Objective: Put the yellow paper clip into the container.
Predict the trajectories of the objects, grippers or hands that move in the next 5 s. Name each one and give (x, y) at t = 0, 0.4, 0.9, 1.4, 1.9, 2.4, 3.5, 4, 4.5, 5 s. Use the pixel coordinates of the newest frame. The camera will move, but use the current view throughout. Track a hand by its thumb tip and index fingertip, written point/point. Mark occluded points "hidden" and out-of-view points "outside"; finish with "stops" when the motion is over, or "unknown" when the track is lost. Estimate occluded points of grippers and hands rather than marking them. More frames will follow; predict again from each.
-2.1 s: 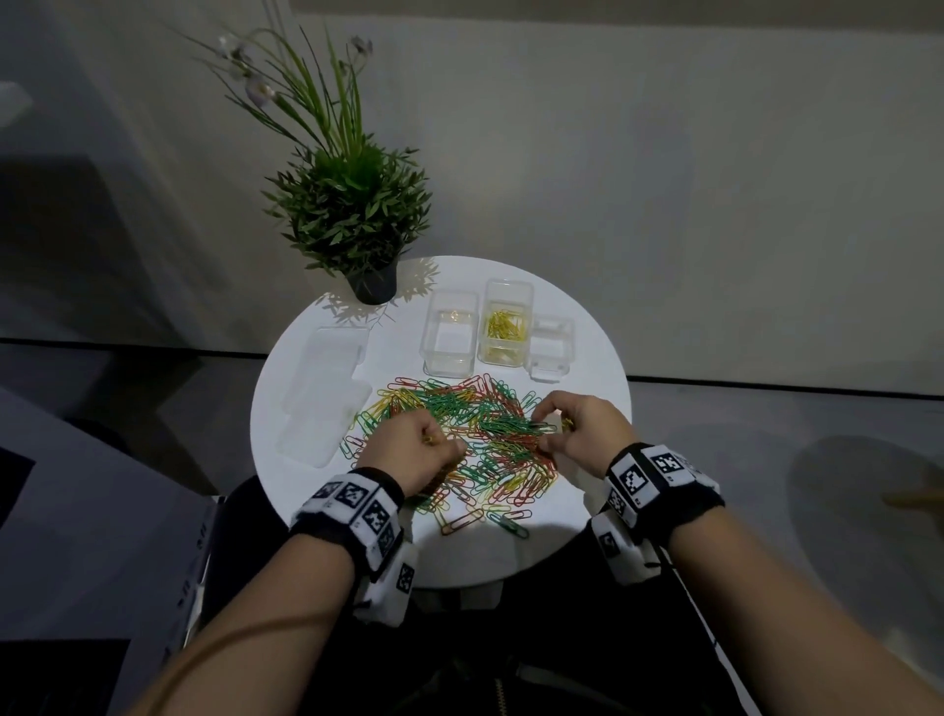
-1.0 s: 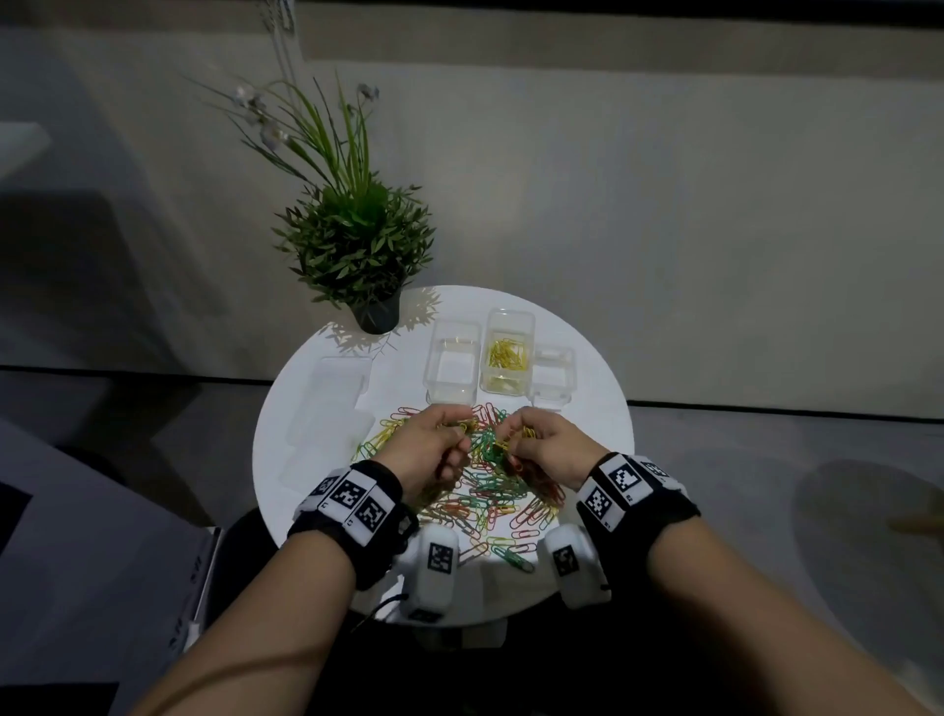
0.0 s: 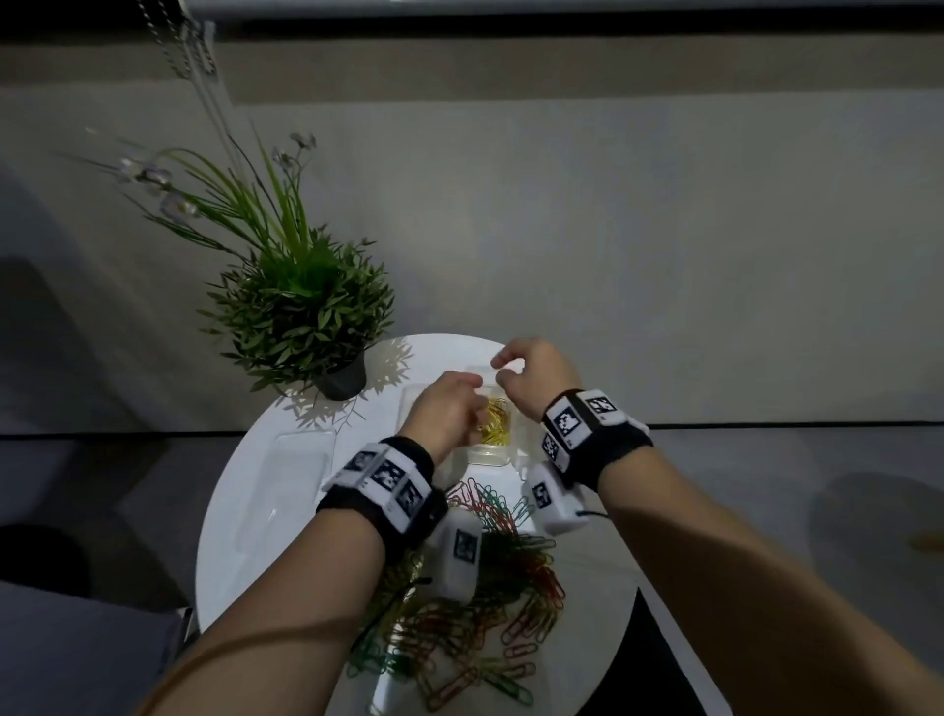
bunch of yellow paper clips: hidden hidden hidden hidden hidden hidden hidden (372, 592) (329, 586) (344, 558)
bunch of yellow paper clips: hidden hidden hidden hidden hidden hidden hidden (456, 548) (437, 536) hidden
left hand: (472, 395)/(484, 380) (474, 434)/(488, 433) (477, 437)/(490, 435) (454, 452)/(463, 430) (384, 588)/(392, 564) (389, 616)/(381, 586) (377, 589)/(394, 567) (359, 597)/(377, 585) (331, 551)/(343, 573) (340, 572)/(352, 540)
right hand: (504, 367)/(490, 361) (501, 379)/(499, 359) (501, 405)/(495, 381) (503, 405)/(498, 408) (513, 568)/(478, 549) (431, 587)/(423, 587) (439, 565)/(429, 554) (476, 545)/(441, 540) (448, 540)/(416, 529) (358, 565)/(365, 559)

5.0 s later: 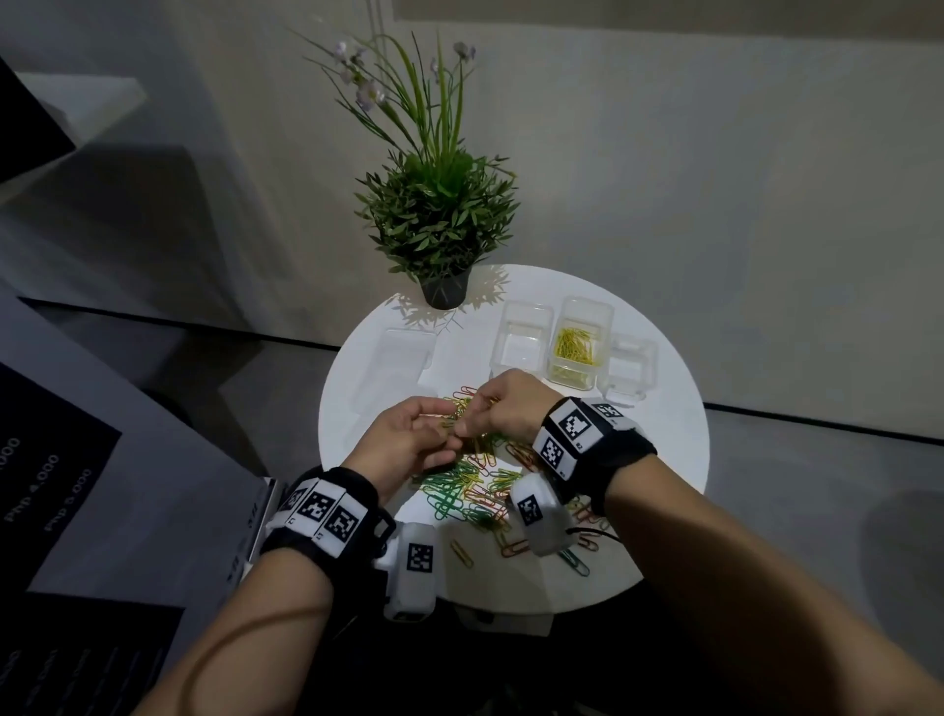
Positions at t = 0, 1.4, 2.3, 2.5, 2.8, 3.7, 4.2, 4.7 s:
bunch of yellow paper clips: (447, 425) (484, 434) hidden hidden hidden hidden hidden hidden
left hand: (442, 435)/(455, 413) (481, 431)/(497, 396) (487, 422)/(500, 418) (495, 426)/(509, 422) (493, 421)/(509, 416) (491, 413)/(496, 403) (493, 415)/(496, 404) (484, 409)/(494, 403)
right hand: (460, 430)/(466, 428) (500, 426)/(507, 440) (523, 410)/(508, 411) (509, 412)/(491, 396) (509, 426)/(504, 417) (503, 440)/(511, 441) (502, 419)/(509, 424) (519, 417)/(520, 421)

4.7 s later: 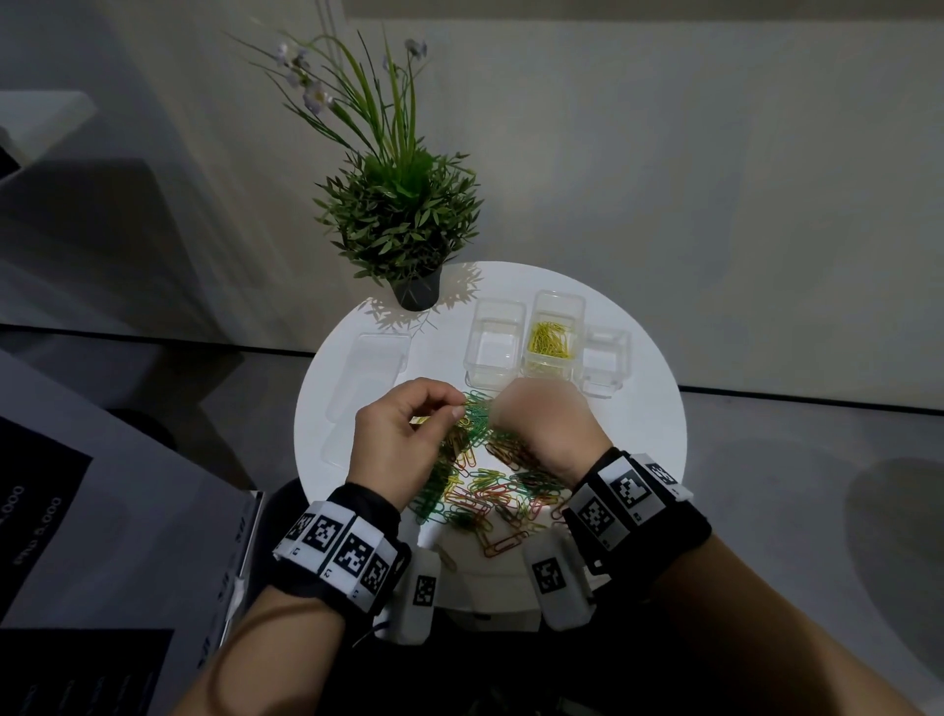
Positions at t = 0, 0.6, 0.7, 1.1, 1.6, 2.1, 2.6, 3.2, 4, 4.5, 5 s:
bunch of yellow paper clips: hidden hidden hidden hidden hidden hidden hidden hidden hidden (495, 405) (544, 432)
left hand: (457, 411)/(464, 404) (461, 412)/(469, 407) (462, 414)/(470, 406) (474, 417)/(482, 414) (473, 417)/(481, 416) (463, 417)/(471, 412) (474, 436)/(480, 431) (419, 414)/(409, 439) (426, 409)/(423, 413) (446, 427)/(447, 430) (454, 439)/(445, 456)
right hand: (492, 416)/(492, 420) (496, 417)/(494, 426) (500, 419)/(496, 424) (487, 405)/(490, 408) (494, 402)/(489, 410) (495, 431)/(494, 437) (495, 414)/(498, 416) (485, 398)/(485, 411) (484, 407)/(484, 404) (482, 417)/(496, 413) (531, 414)/(531, 409)

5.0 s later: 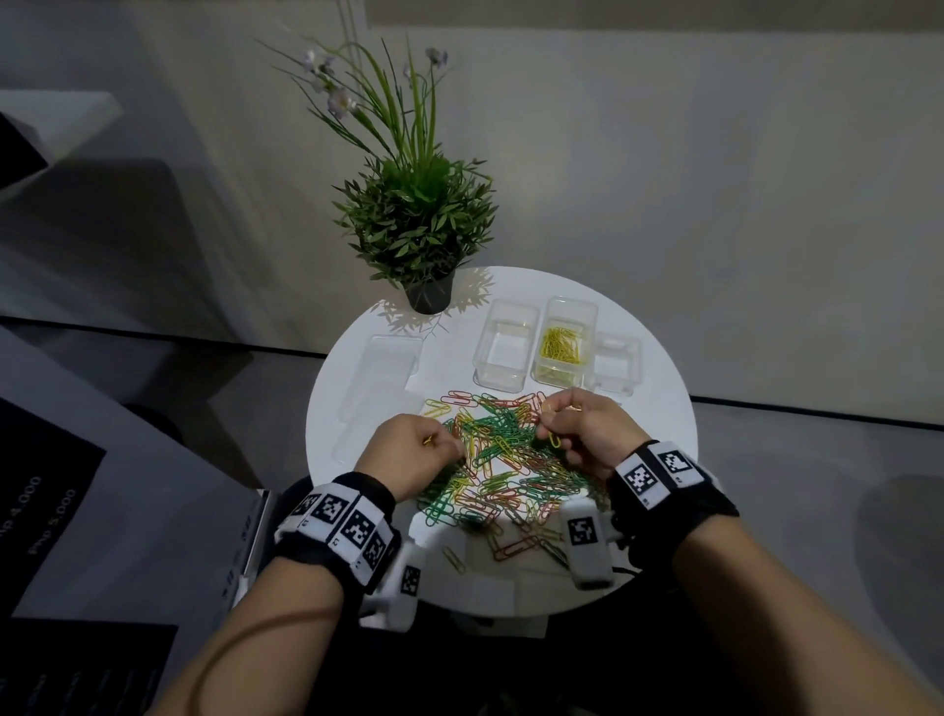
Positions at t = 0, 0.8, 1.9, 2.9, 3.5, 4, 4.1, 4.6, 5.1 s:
bunch of yellow paper clips: (431, 440) hidden hidden hidden (435, 465) (461, 477) (463, 473) hidden hidden
bunch of yellow paper clips: (555, 437) hidden hidden (574, 448) hidden hidden hidden hidden hidden
left hand: (465, 441)/(456, 458) (473, 431)/(455, 433) (483, 455)/(456, 454) (466, 460)/(470, 463) (447, 442)/(449, 446) (470, 441)/(489, 450) (467, 440)/(489, 452) (490, 509)/(486, 502) (473, 528)/(490, 524)
right hand: (542, 419)/(542, 413) (514, 427)/(516, 427) (542, 431)/(521, 434) (579, 456)/(556, 453) (594, 419)/(610, 443) (616, 512)/(609, 493) (612, 510)/(606, 496) (612, 496)/(612, 507) (596, 496)/(581, 492)

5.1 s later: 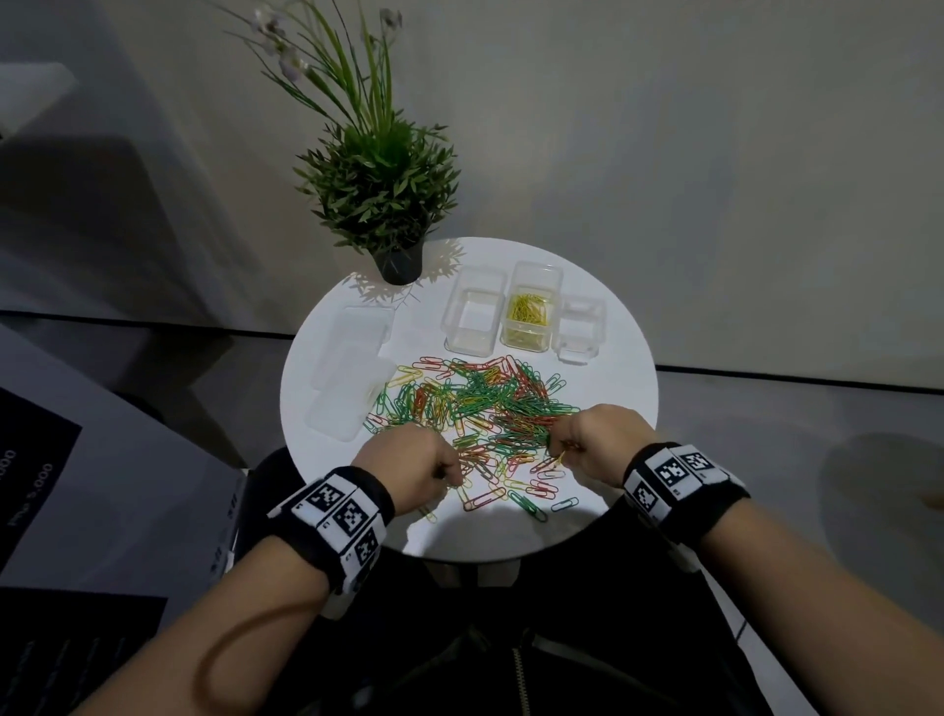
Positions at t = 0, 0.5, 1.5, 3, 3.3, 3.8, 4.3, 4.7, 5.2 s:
left hand: (443, 483)/(460, 479) (467, 467)/(464, 476) (498, 250)/(506, 268) (429, 514)/(432, 501) (420, 502)/(423, 505) (417, 496)/(418, 492) (419, 499)/(420, 489) (416, 489)/(415, 489) (428, 498)/(425, 496)
right hand: (560, 449)/(547, 447) (573, 413)/(578, 422) (562, 244)/(556, 253) (524, 464)/(515, 471) (545, 473)/(534, 468) (523, 465)/(518, 466) (543, 474)/(505, 453) (514, 479)/(494, 494) (510, 474)/(518, 472)

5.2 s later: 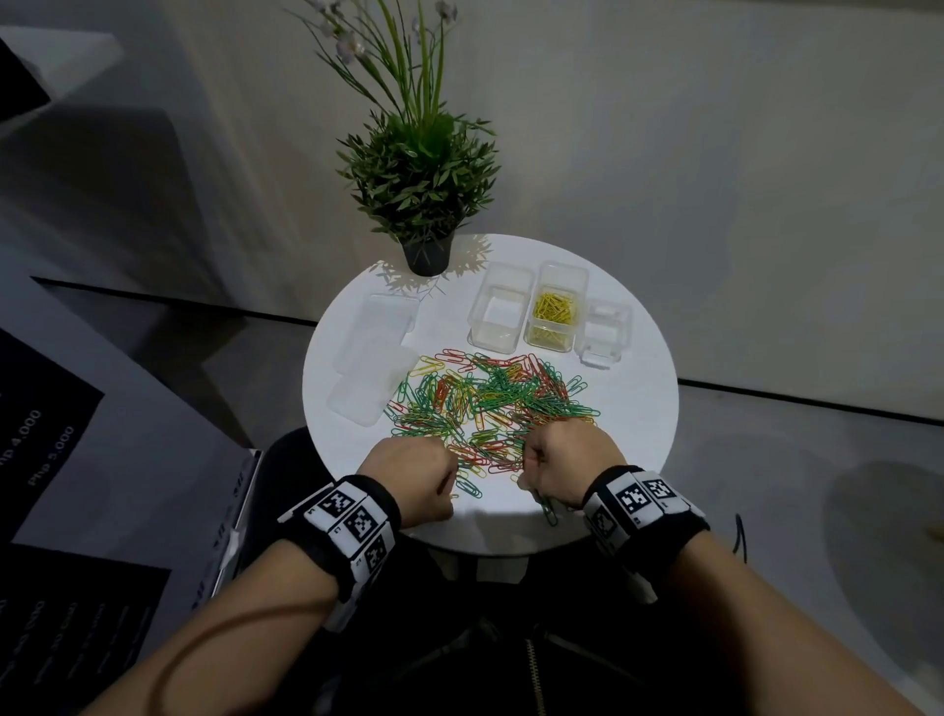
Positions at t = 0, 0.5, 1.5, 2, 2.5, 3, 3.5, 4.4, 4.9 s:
left hand: (445, 488)/(442, 485) (425, 448)/(427, 458) (442, 470)/(438, 468) (425, 418)/(420, 442) (419, 395)/(415, 421) (440, 412)/(435, 425) (467, 414)/(468, 420) (469, 401)/(449, 400) (435, 396)/(415, 413)
right hand: (528, 470)/(537, 469) (531, 465)/(534, 460) (495, 468)/(501, 471) (495, 468)/(490, 464) (493, 471)/(493, 466) (533, 406)/(511, 403) (518, 402)/(513, 413) (521, 389)/(514, 393) (516, 396)/(513, 407)

